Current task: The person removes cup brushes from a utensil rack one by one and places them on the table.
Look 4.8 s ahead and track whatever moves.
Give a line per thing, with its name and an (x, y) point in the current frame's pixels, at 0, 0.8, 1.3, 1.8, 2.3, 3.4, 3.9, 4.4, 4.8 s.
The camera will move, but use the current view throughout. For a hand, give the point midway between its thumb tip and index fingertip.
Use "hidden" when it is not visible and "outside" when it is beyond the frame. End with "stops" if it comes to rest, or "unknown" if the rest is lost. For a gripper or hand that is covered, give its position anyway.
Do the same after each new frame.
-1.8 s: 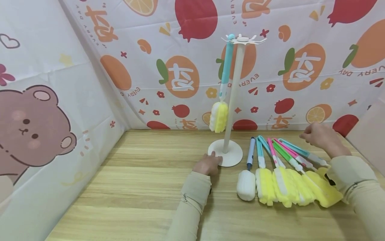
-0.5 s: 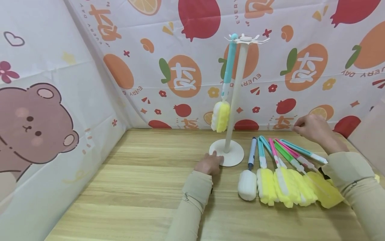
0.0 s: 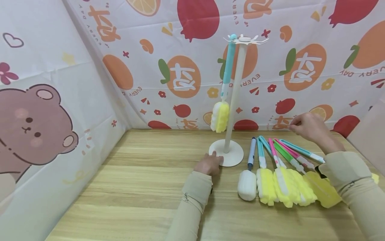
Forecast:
right hand: (280, 128) (276, 125) (270, 122) (263, 120) (258, 119) (244, 115) (237, 115) (232, 114) (228, 113)

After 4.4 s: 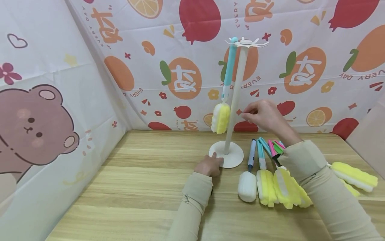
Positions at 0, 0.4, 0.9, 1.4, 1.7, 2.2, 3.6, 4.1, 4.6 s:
right hand: (233, 115) (229, 115) (225, 113) (221, 111) (220, 109) (215, 108) (209, 93) (207, 91) (206, 91)

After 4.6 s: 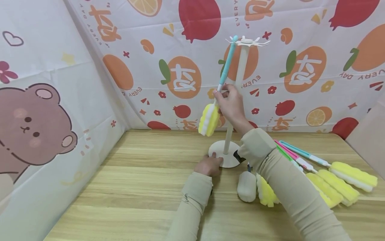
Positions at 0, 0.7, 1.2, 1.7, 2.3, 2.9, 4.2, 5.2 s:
yellow sponge cup brush with turquoise handle: (218, 92) (219, 93) (220, 93) (221, 93) (222, 91) (222, 90) (222, 94) (226, 98)
right hand: (206, 90) (205, 94) (206, 95) (207, 96) (209, 93) (208, 92) (208, 96) (212, 101)

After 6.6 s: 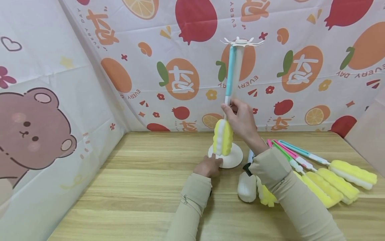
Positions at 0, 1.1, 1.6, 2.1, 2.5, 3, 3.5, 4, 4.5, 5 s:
yellow sponge cup brush with turquoise handle: (227, 102) (235, 105) (237, 108) (243, 108) (251, 107) (260, 106) (264, 106) (268, 108) (278, 111) (282, 118)
right hand: (213, 106) (221, 108) (223, 111) (229, 111) (237, 109) (246, 108) (251, 108) (256, 110) (266, 112) (270, 119)

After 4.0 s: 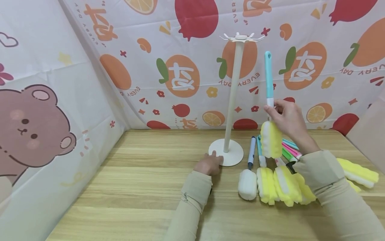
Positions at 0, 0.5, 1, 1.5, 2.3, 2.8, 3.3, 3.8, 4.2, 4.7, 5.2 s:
yellow sponge cup brush with turquoise handle: (270, 106) (280, 109) (283, 117) (287, 121) (291, 131) (292, 138) (294, 146) (295, 154) (294, 157) (295, 160) (299, 163)
right hand: (258, 108) (268, 110) (272, 118) (274, 123) (278, 135) (281, 141) (284, 149) (284, 156) (284, 158) (286, 162) (291, 159)

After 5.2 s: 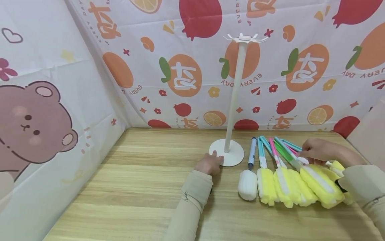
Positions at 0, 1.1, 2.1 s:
right hand: (292, 160) (298, 141) unknown

